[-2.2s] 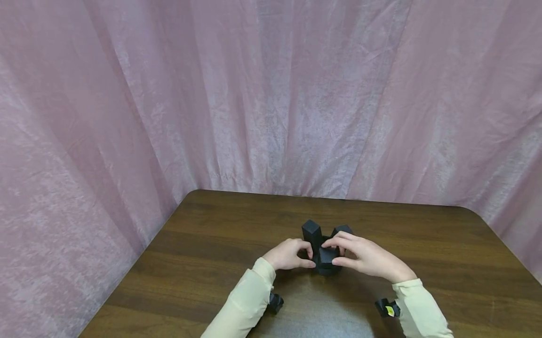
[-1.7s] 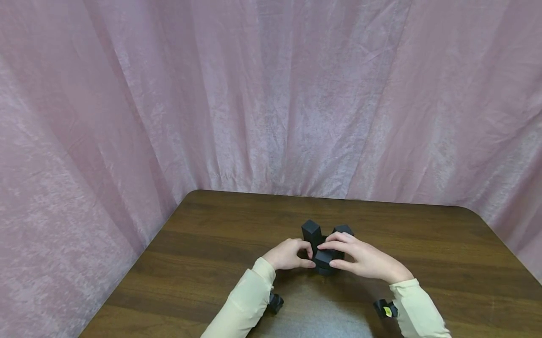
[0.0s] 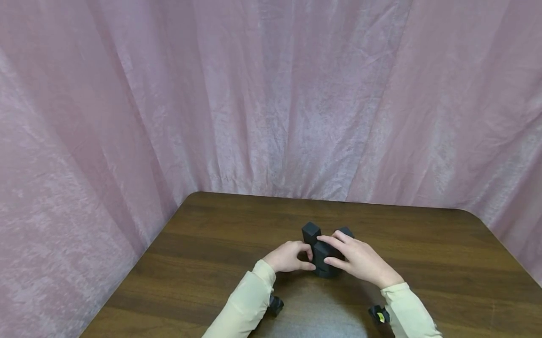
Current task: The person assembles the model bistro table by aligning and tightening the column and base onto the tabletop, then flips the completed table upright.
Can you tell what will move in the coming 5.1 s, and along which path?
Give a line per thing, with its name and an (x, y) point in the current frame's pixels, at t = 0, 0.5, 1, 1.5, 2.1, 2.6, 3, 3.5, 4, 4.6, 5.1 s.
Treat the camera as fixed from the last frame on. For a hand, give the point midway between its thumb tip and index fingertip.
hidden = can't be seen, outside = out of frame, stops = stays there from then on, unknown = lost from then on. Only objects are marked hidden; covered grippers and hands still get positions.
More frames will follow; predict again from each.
right hand: (318, 249) (325, 245) (328, 248) (326, 248) (332, 251) (330, 253) (329, 255) (327, 258) (323, 260) stops

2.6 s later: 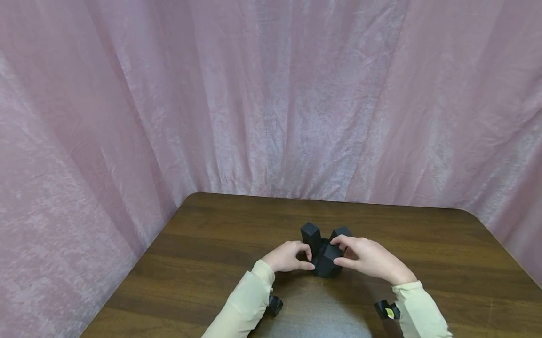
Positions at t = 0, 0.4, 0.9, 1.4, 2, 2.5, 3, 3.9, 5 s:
right hand: (329, 253) (328, 254) (326, 257) (322, 260) (322, 257) (321, 260) (321, 260) (323, 256) (335, 272)

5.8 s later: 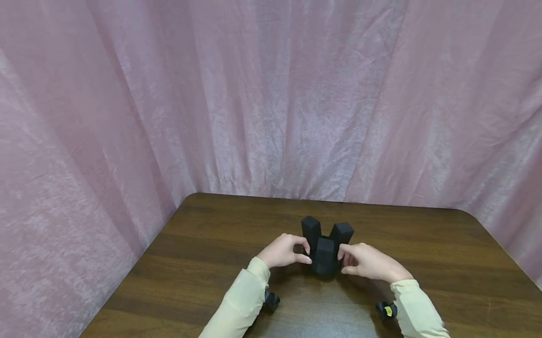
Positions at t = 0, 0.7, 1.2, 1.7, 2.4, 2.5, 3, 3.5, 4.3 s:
black round stool top with two attached legs: (326, 259) (322, 246) (321, 241) (322, 242) (320, 246) (320, 247) (321, 248) stops
black square stool leg: (325, 252) (321, 231) (321, 223) (323, 218) (324, 220) (324, 220) (321, 223) hidden hidden
left hand: (307, 258) (305, 246) (305, 241) (305, 237) stops
right hand: (337, 265) (333, 252) (331, 247) (331, 244) (331, 242) (331, 240) (330, 234) (328, 233) (327, 237)

